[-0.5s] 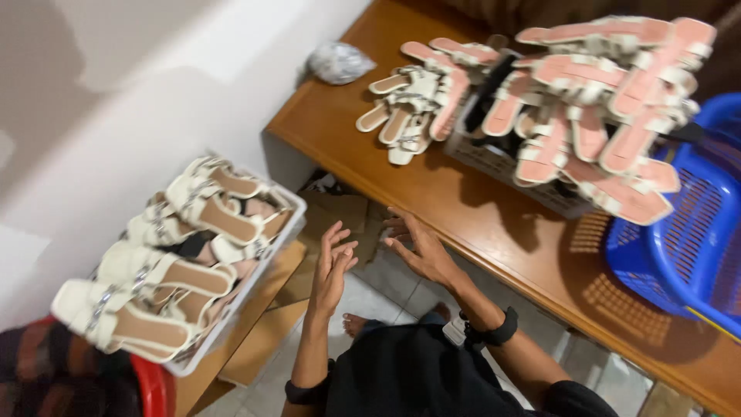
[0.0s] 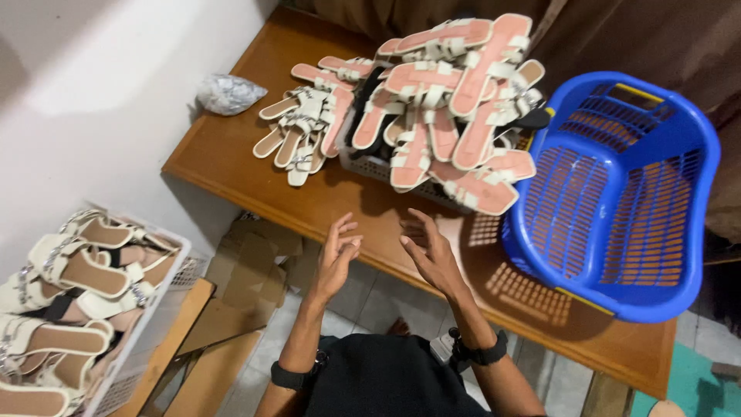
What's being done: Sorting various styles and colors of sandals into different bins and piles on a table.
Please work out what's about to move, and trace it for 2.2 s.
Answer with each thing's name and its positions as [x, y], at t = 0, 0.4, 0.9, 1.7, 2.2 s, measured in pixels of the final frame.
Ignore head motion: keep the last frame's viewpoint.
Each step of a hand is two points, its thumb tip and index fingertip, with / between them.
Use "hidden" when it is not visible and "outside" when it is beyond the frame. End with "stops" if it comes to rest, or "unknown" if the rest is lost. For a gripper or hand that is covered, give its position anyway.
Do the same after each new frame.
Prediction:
pink-insole sandal with white straps: [491, 64] [491, 64] [491, 64] [510, 28] [442, 3]
left hand: [355, 241]/[349, 215] [415, 201]/[411, 177] [439, 113]/[442, 94] [452, 93]/[452, 70] [451, 127]/[434, 89]
right hand: [402, 239]/[408, 211] [462, 197]/[470, 175] [471, 121]/[484, 109] [472, 97]/[504, 82] [447, 143]/[453, 128]

